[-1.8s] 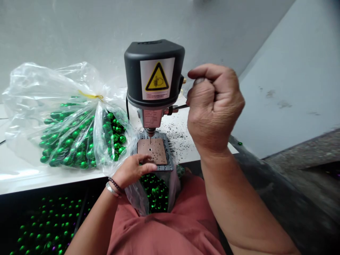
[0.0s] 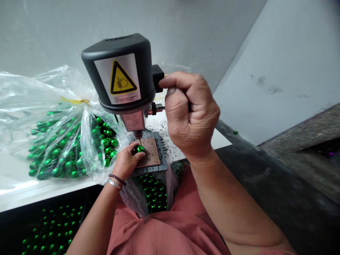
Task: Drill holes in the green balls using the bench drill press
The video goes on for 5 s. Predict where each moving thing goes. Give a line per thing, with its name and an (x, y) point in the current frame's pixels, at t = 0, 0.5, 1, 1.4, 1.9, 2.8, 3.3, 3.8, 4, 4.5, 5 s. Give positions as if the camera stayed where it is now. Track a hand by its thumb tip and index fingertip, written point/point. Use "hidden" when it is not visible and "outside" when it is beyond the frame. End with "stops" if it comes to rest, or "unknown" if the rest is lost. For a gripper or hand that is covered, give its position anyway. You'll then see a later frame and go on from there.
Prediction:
drill press feed lever with red grip: (165, 108) (165, 112) (164, 119) (164, 122) (163, 117) (160, 106) (161, 107) (161, 109) (162, 108) (165, 102) (162, 95)
shiny green ball: hidden hidden hidden hidden hidden hidden hidden (110, 145) (121, 145) (137, 148) (142, 148)
left hand: (144, 153)/(142, 143) (147, 152)/(146, 142) (147, 152)/(145, 142) (147, 153)/(146, 144) (146, 154)/(144, 144) (114, 152)/(117, 148) (116, 156)/(117, 145) (115, 146)/(106, 139) (125, 148)/(120, 141) (139, 152)/(136, 144) (144, 152)/(142, 142)
right hand: (176, 91)/(161, 85) (170, 109)/(163, 94) (167, 125)/(167, 106) (166, 130)/(168, 117) (169, 117)/(167, 103) (169, 84)/(163, 75) (170, 88)/(160, 79) (170, 93)/(161, 83) (173, 91)/(163, 83) (173, 63)/(161, 63) (159, 42)/(154, 46)

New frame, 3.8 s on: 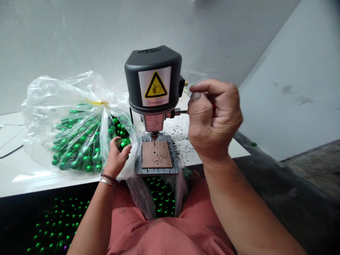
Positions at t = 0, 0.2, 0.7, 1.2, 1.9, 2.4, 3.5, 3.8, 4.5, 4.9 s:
drill press feed lever with red grip: (188, 112) (189, 112) (191, 106) (183, 100) (190, 112) (186, 121) (188, 110) (187, 107) (188, 110) (188, 111)
shiny green ball: (126, 143) (136, 144) (150, 149) (155, 149) (156, 149) (156, 150) (155, 150) (154, 157) hidden hidden
shiny green ball: hidden hidden hidden hidden hidden hidden hidden hidden (144, 173) (148, 163)
left hand: (130, 145)/(122, 137) (141, 148)/(136, 140) (152, 152)/(149, 145) (157, 153)/(155, 144) (159, 154)/(158, 148) (158, 154)/(158, 146) (159, 155)/(158, 145) (157, 164)/(154, 152) (135, 151)/(149, 160) (146, 161)/(148, 159)
right hand: (198, 98)/(191, 90) (202, 97)/(192, 90) (204, 73)/(191, 72) (187, 53)/(182, 56) (200, 104)/(195, 86) (190, 124)/(193, 108) (196, 101)/(194, 85) (200, 82)/(191, 74) (199, 84)/(192, 78) (201, 85)/(193, 80)

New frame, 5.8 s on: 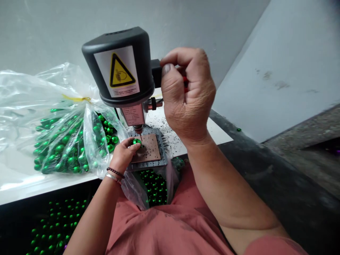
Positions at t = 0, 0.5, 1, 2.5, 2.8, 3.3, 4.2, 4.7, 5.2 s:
drill press feed lever with red grip: (163, 100) (165, 100) (163, 100) (163, 119) (161, 95) (161, 98) (161, 99) (162, 99) (164, 100)
shiny green ball: (137, 142) (143, 144) (144, 144) (144, 144) (142, 146) hidden hidden hidden hidden
shiny green ball: hidden hidden hidden hidden hidden hidden (112, 136) (133, 146) (140, 144)
left hand: (142, 143)/(139, 139) (146, 148)/(144, 139) (146, 145)/(143, 138) (146, 147)/(143, 139) (145, 150)/(141, 142) (146, 170)/(143, 156) (116, 137)/(114, 131) (133, 145)/(133, 141) (142, 146)/(142, 141)
right hand: (173, 69)/(163, 62) (174, 71)/(163, 67) (172, 76)/(163, 71) (166, 130)/(165, 118) (169, 63)/(160, 59) (167, 66)/(162, 67) (170, 74)/(163, 73) (171, 77)/(163, 77) (173, 80)/(165, 79)

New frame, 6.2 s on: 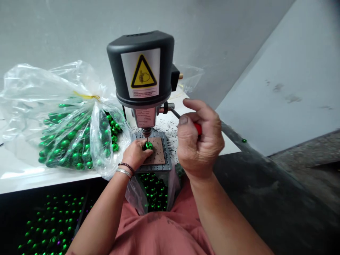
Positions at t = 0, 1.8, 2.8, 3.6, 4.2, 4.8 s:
drill press feed lever with red grip: (180, 118) hidden (183, 105) (176, 111) (176, 118) (176, 113)
shiny green ball: hidden (137, 159) (146, 147) stops

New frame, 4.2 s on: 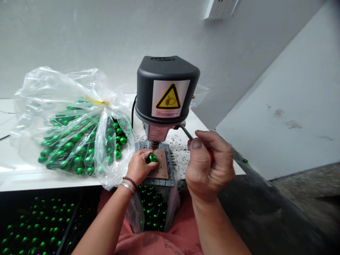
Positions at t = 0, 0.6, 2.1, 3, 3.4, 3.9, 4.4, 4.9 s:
drill press feed lever with red grip: (191, 138) (192, 134) (190, 109) (189, 109) (190, 112) (190, 113) (199, 118) (198, 136)
shiny green ball: hidden hidden hidden hidden (145, 154) (152, 157) stops
left hand: (156, 163)/(153, 153) (155, 163)/(153, 155) (128, 144)/(123, 139) (125, 138)/(125, 138) (148, 155)/(147, 152) (154, 162)/(153, 153) (155, 163)/(152, 160) (155, 163)/(155, 158)
right hand: (193, 145)/(196, 133) (199, 135)/(201, 123) (205, 66)/(197, 75) (205, 63)/(193, 70) (203, 63)/(195, 72) (204, 63)/(197, 72) (220, 83)/(203, 75) (199, 142)/(208, 120)

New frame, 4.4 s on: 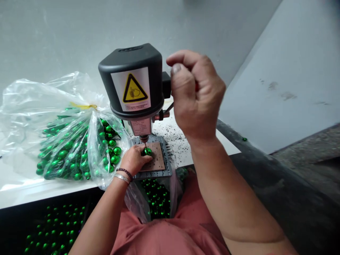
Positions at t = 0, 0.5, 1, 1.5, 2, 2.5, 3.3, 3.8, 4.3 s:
drill press feed lever with red grip: (172, 106) (174, 123) (173, 128) (171, 118) (172, 104) (172, 106) (174, 107) stops
shiny green ball: (148, 152) (148, 152) (147, 153) (147, 153) (146, 174) hidden hidden hidden hidden
shiny green ball: hidden hidden hidden hidden hidden (134, 185) (140, 156) (142, 155) (147, 152)
left hand: (150, 157)/(148, 155) (150, 157)/(150, 152) (150, 157)/(148, 154) (150, 157)/(148, 152) (148, 182)/(148, 165) (133, 162)/(142, 166) (144, 159)/(139, 152) (144, 159)/(139, 151) (150, 156)/(149, 146)
right hand: (181, 66)/(167, 61) (177, 130)/(178, 107) (179, 138)/(180, 119) (182, 115)/(175, 97) (181, 66)/(168, 64) (182, 67)/(168, 66) (186, 69)/(171, 74) (185, 71)/(172, 75) (188, 74)/(173, 76)

